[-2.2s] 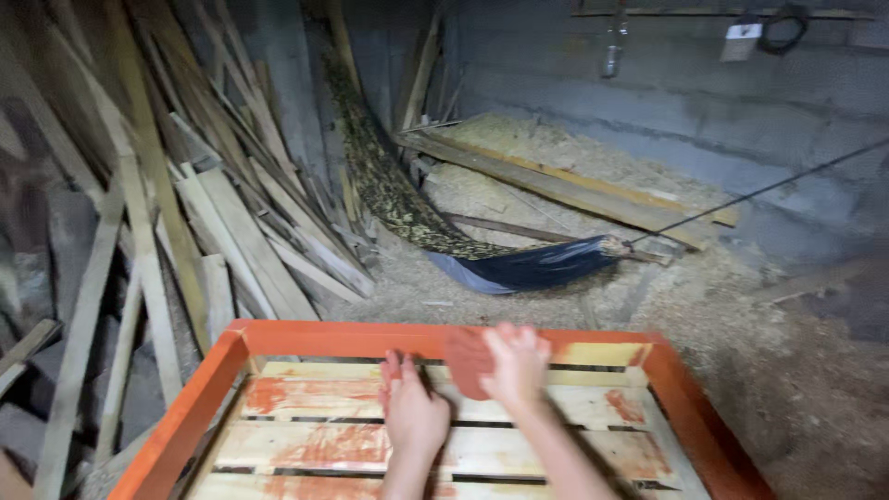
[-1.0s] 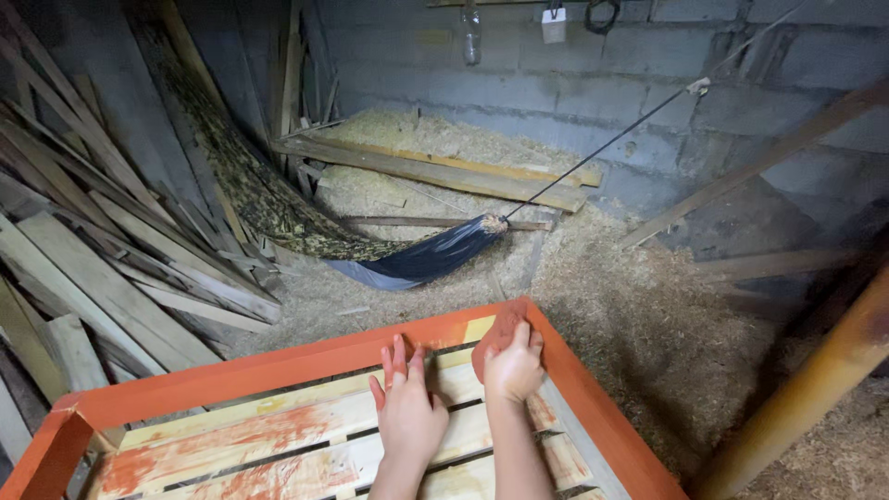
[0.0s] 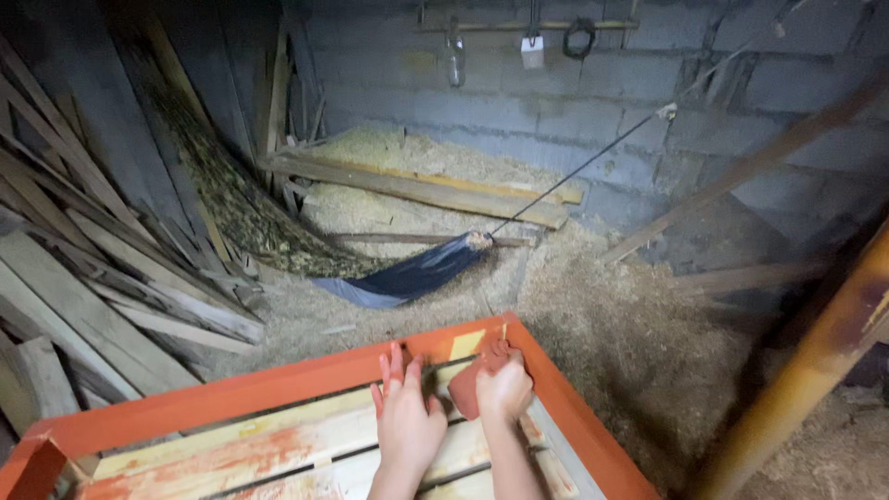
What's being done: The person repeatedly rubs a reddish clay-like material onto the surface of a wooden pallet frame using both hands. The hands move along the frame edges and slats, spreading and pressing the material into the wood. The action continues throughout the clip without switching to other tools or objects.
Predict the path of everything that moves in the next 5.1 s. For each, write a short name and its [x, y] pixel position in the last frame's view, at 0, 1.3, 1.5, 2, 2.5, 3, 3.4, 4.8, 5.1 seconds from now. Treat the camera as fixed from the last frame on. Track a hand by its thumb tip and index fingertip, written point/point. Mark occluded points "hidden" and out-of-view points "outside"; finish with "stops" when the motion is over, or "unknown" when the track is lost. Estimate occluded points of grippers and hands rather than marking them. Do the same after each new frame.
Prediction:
reddish paint-soaked sponge pad: [479, 375] [441, 372] [484, 370] [485, 358] [480, 374] [475, 378] [385, 391] [384, 393] [448, 382]
left hand: [428, 403]/[414, 357] [399, 408]/[381, 365] [404, 402]/[386, 362] [416, 394]/[398, 362] [426, 387]/[407, 355] [402, 398]/[382, 370] [352, 422]/[333, 389] [367, 465]/[363, 418] [365, 465]/[362, 416]
right hand: [486, 362]/[511, 356] [434, 387]/[451, 363] [484, 367]/[501, 359] [487, 357]/[511, 344] [479, 378]/[504, 348] [480, 373]/[501, 352] [381, 391]/[391, 372] [390, 392]/[394, 367] [451, 370]/[462, 350]

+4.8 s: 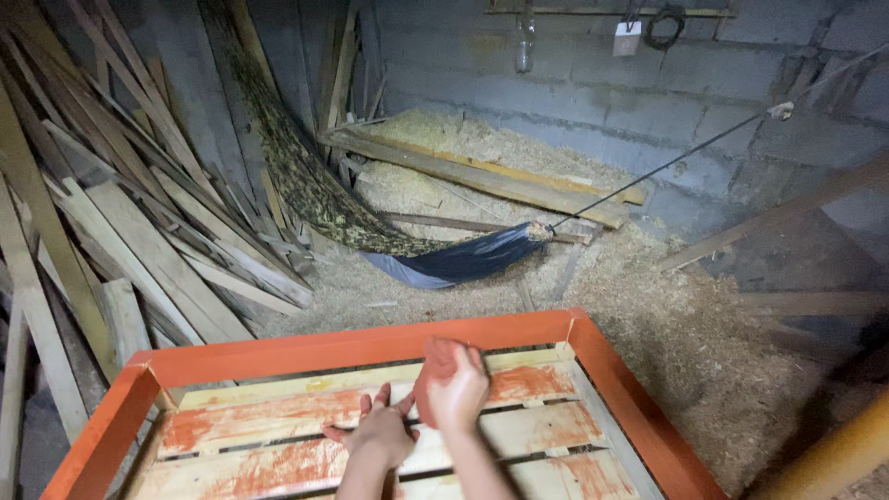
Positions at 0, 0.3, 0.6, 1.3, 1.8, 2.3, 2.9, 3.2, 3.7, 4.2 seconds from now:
reddish paint-soaked sponge pad: [435, 372] [498, 370] [459, 374] [474, 373] [408, 363] [401, 431] [361, 489] [378, 479] [534, 382] [557, 343]
left hand: [414, 439]/[412, 393] [412, 438]/[411, 391] [412, 438]/[398, 388] [412, 437]/[401, 388] [406, 426]/[377, 382] [373, 413]/[371, 406] [337, 428]/[348, 436] [347, 420]/[360, 418] [448, 386]/[437, 369] [483, 377]/[462, 352]
right hand: [441, 372]/[448, 349] [503, 359]/[515, 341] [463, 366]/[468, 347] [476, 363]/[485, 344] [410, 363]/[416, 355] [387, 410]/[406, 380] [382, 432]/[376, 424] [378, 469]/[377, 441] [530, 367]/[555, 348] [549, 347]/[577, 335]

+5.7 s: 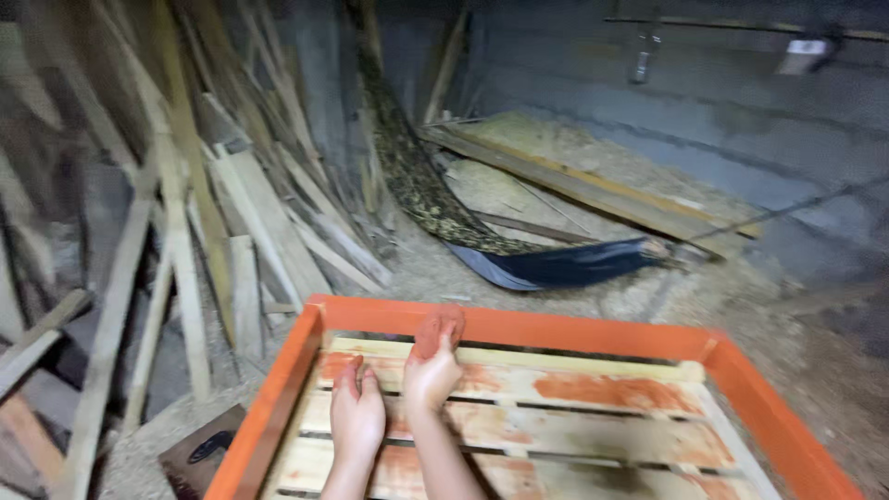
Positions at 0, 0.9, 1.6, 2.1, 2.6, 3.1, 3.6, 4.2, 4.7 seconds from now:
reddish paint-soaked sponge pad: [436, 335] [337, 340] [319, 377] [303, 436] outside outside [280, 385] [313, 303] [307, 298]
left hand: [368, 371]/[357, 358] [321, 386]/[304, 382] [326, 438]/[300, 411] [309, 494]/[276, 444] outside outside/[117, 465] [230, 432]/[221, 394] [248, 352]/[243, 322] [223, 359]/[219, 329]
right hand: [419, 347]/[451, 319] [332, 340]/[339, 309] [315, 388]/[315, 345] [288, 453]/[279, 416] outside outside [307, 409]/[261, 379] [319, 315]/[301, 297] [301, 301]/[298, 295]

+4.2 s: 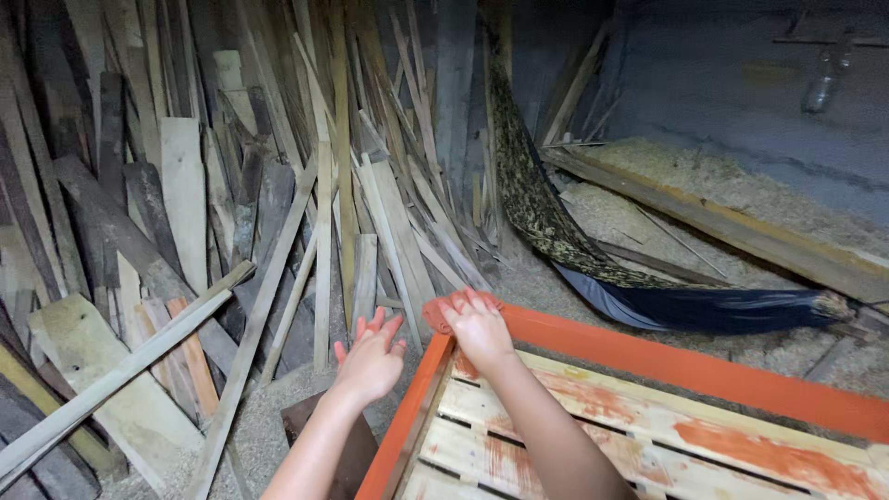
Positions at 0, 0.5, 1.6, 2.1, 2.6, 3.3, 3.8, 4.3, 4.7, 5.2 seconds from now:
reddish paint-soaked sponge pad: [453, 310] [447, 304] [382, 469] outside outside outside outside [672, 429] [698, 434] [688, 432]
left hand: [401, 345]/[396, 317] [381, 347]/[377, 320] [352, 425]/[353, 390] [415, 425]/[412, 386] outside/[574, 499] outside [608, 499]/[604, 467] [595, 422]/[580, 389] [620, 413]/[601, 379] [628, 430]/[619, 404]
right hand: [457, 322]/[443, 302] [441, 306]/[438, 300] outside/[355, 463] outside outside outside outside [673, 423]/[669, 393] [699, 426]/[688, 394] [682, 430]/[685, 396]

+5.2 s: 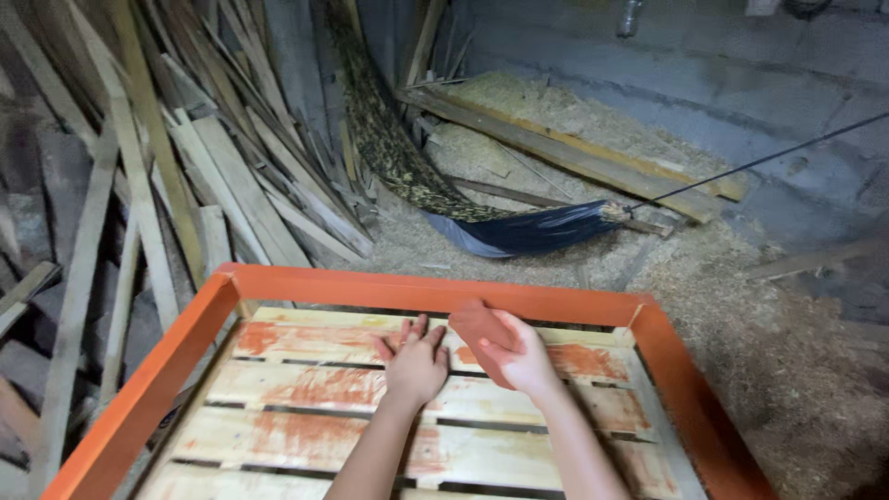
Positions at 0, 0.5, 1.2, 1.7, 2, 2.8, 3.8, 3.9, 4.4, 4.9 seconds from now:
reddish paint-soaked sponge pad: [485, 340] [382, 330] [383, 338] [285, 322] [373, 329] [317, 322] [335, 327] [384, 329] [337, 325] [283, 321]
left hand: [442, 351]/[438, 329] [316, 371]/[302, 349] [302, 368]/[282, 342] [281, 368]/[260, 342] [279, 370]/[257, 349] [291, 370]/[287, 343] [283, 370]/[267, 341] [282, 367]/[266, 341] [280, 365]/[255, 341] [267, 368]/[252, 345]
right hand: [478, 340]/[483, 310] [403, 346]/[383, 322] [393, 367]/[372, 329] [287, 325]/[273, 298] [378, 340]/[359, 312] [327, 336]/[309, 308] [348, 340]/[330, 318] [380, 327]/[377, 324] [346, 342]/[333, 315] [271, 337]/[285, 291]

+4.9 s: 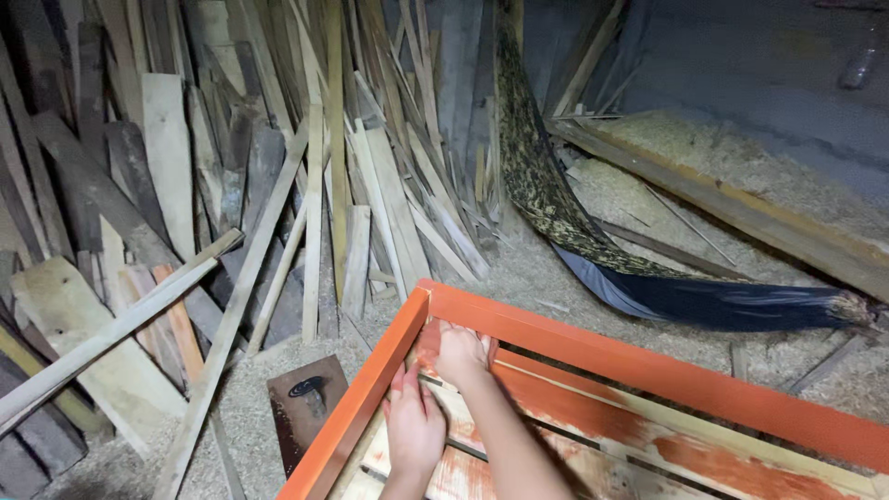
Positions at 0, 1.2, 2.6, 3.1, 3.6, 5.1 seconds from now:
reddish paint-soaked sponge pad: [440, 343] [448, 366] [437, 342] [438, 341] [430, 349] [428, 339]
right hand: [428, 356]/[446, 313] [459, 388]/[440, 357] [431, 321]/[466, 305] [444, 327]/[461, 313] [429, 337]/[439, 323] [423, 318]/[450, 321]

